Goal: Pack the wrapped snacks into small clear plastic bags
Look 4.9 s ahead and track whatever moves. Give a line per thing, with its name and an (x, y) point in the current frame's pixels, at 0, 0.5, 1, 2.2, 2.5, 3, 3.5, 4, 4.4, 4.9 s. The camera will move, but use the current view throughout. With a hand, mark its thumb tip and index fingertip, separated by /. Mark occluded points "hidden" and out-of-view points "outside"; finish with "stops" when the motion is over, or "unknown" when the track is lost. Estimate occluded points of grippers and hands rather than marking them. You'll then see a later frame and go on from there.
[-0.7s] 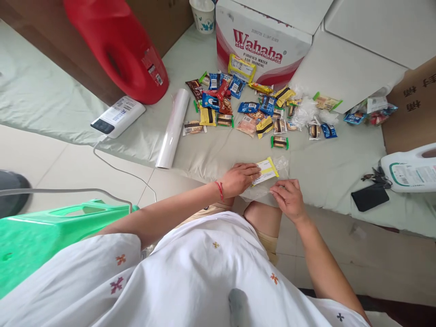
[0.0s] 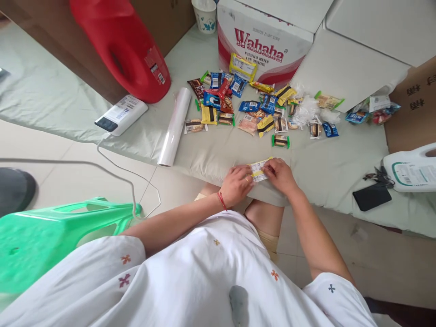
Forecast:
yellow and white snack packet: (260, 170) (256, 166) (264, 167) (259, 165) (258, 165) (261, 165) (262, 168) (260, 166) (262, 167) (261, 159)
clear plastic wrap piece: (262, 173) (252, 166) (270, 168) (260, 166) (258, 166) (263, 166) (263, 169) (261, 167) (263, 168) (261, 160)
left hand: (254, 183)/(251, 181) (238, 159)/(239, 153) (255, 174)/(265, 166) (243, 159)/(241, 148) (239, 163)/(241, 162) (258, 169)/(259, 170) (267, 186)/(269, 166) (257, 181)/(261, 163) (260, 181)/(263, 166) (258, 158)/(256, 157)
right hand: (263, 167)/(265, 170) (262, 165)/(265, 169) (282, 166)/(283, 167) (255, 176)/(258, 164) (255, 176)/(257, 163) (255, 181)/(254, 169) (280, 180)/(272, 172) (259, 183)/(263, 164) (258, 199)/(257, 178) (277, 175)/(278, 167)

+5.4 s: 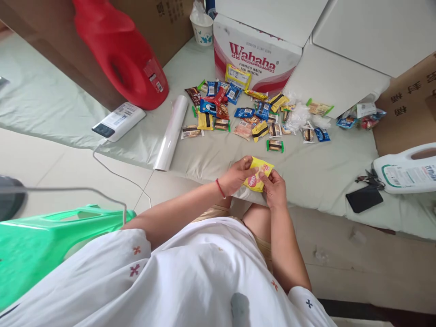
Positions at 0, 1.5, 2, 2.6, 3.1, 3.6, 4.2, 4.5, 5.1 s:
yellow and white snack packet: (258, 174) (378, 105) stops
clear plastic wrap piece: (258, 174) (377, 105) stops
clear plastic wrap piece: (322, 122) hidden (309, 129) (272, 159) (288, 177) (267, 180) (271, 182) (280, 186) (270, 185)
crumpled clear plastic wad: hidden hidden (302, 132) (257, 159) (270, 131) stops
left hand: (261, 164)/(256, 163) (202, 154)/(199, 151) (202, 156)/(200, 151) (261, 157)/(256, 156) (285, 167)/(273, 168) (257, 179)/(254, 183) (254, 177)/(246, 176) (281, 191)/(272, 191) (263, 179)/(255, 183)

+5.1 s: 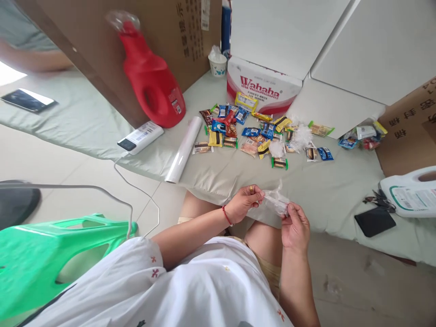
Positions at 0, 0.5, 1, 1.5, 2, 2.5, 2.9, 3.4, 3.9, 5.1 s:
clear plastic wrap piece: (275, 201) (265, 199) (267, 192) (263, 190) (274, 189) (269, 199) (262, 201) (259, 191) stops
left hand: (269, 194)/(260, 197) (242, 187)/(238, 187) (237, 175)/(231, 177) (238, 173)/(232, 176) (259, 199)/(244, 173) (266, 190)/(260, 192) (251, 175)/(247, 181) (231, 160)/(231, 161) (237, 158)/(234, 158) (241, 164)/(238, 161)
right hand: (291, 205)/(288, 205) (289, 200)/(290, 202) (300, 200)/(301, 204) (269, 196)/(274, 197) (256, 198)/(255, 203) (253, 206)/(251, 209) (273, 207)/(269, 210) (292, 182)/(295, 187) (272, 193)/(277, 180) (265, 179)/(266, 177)

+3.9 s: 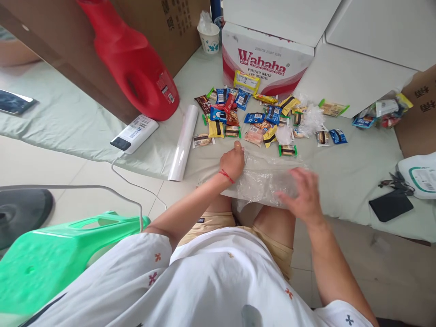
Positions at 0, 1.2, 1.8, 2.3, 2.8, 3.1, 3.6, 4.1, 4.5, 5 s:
yellow snack bar: (265, 99) (265, 99) (265, 99) (265, 99) (265, 99) (263, 98) (234, 95) (258, 117) (261, 164) (261, 175)
red snack bar: (230, 103) (230, 103) (230, 103) (230, 103) (230, 103) (230, 103) (227, 106) (247, 118) (258, 169) (263, 167)
left hand: (241, 149)/(238, 149) (246, 155)/(242, 152) (249, 163)/(254, 164) (253, 154)/(253, 154) (249, 167)/(251, 154) (249, 167)/(253, 154) (248, 167)/(251, 154) (249, 167)/(252, 154) (248, 167)/(249, 149) (242, 162)/(248, 150)
right hand: (282, 186)/(287, 171) (273, 170)/(273, 167) (282, 150)/(277, 147) (234, 215)/(224, 202) (265, 179)/(257, 181) (269, 104)/(271, 100) (228, 98)/(237, 105) (252, 131)/(260, 127) (264, 171)/(266, 166) (264, 177)/(264, 164)

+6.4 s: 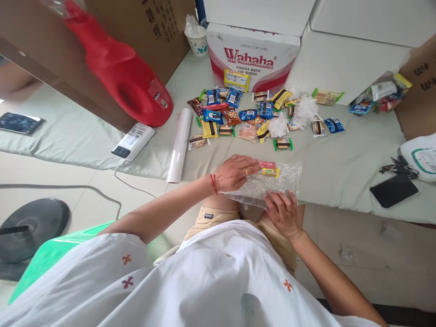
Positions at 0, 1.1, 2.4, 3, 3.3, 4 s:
clear plastic wrap piece: (267, 183) (263, 167) (265, 166) (262, 166) (256, 169) (255, 160)
yellow snack bar: (268, 173) (262, 172) (267, 175) (264, 170) (254, 173) (260, 162)
red snack bar: (267, 165) (263, 163) hidden (264, 163) (253, 166) (251, 159)
left hand: (245, 177)/(259, 171) (236, 159)/(232, 154) (258, 169)/(263, 170) (254, 168)/(262, 165) (254, 170)/(258, 157) (262, 171)/(261, 158)
right hand: (270, 210)/(260, 200) (284, 160)/(283, 153) (269, 157)/(268, 162) (257, 185)/(257, 165) (262, 173)/(257, 165) (260, 171)/(263, 158)

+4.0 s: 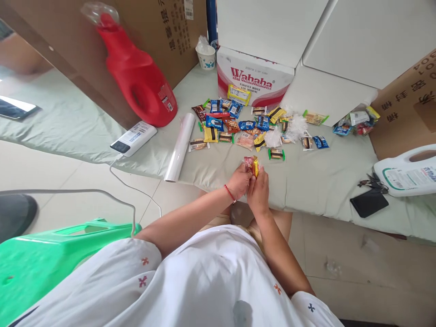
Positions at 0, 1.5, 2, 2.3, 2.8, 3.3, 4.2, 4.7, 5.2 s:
clear plastic wrap piece: (251, 166) (299, 218) (362, 120) stops
yellow snack bar: (255, 168) (303, 210) (361, 121) stops
red snack bar: (248, 164) (298, 218) (360, 118) stops
crumpled clear plastic wad: (273, 138) (273, 138) (273, 138) (273, 138) (273, 138) (273, 138) (261, 145) (264, 148) (263, 154)
crumpled clear plastic wad: hidden hidden hidden hidden (295, 126) (295, 126) (288, 147) (295, 109) (293, 113)
left hand: (257, 176)/(257, 164) (246, 173)/(244, 162) (209, 165)/(208, 164) (209, 165)/(209, 164) (209, 166)/(211, 166) (209, 166)/(211, 167) (267, 149)/(264, 151) (263, 150)/(263, 152) (268, 156)/(259, 150)
right hand: (255, 176)/(259, 164) (307, 211)/(309, 216) (382, 116)/(382, 120) (337, 152)/(339, 157) (285, 138)/(287, 140) (274, 144)/(279, 139) (285, 150)/(292, 154) (298, 103)/(304, 99) (264, 151)/(265, 153)

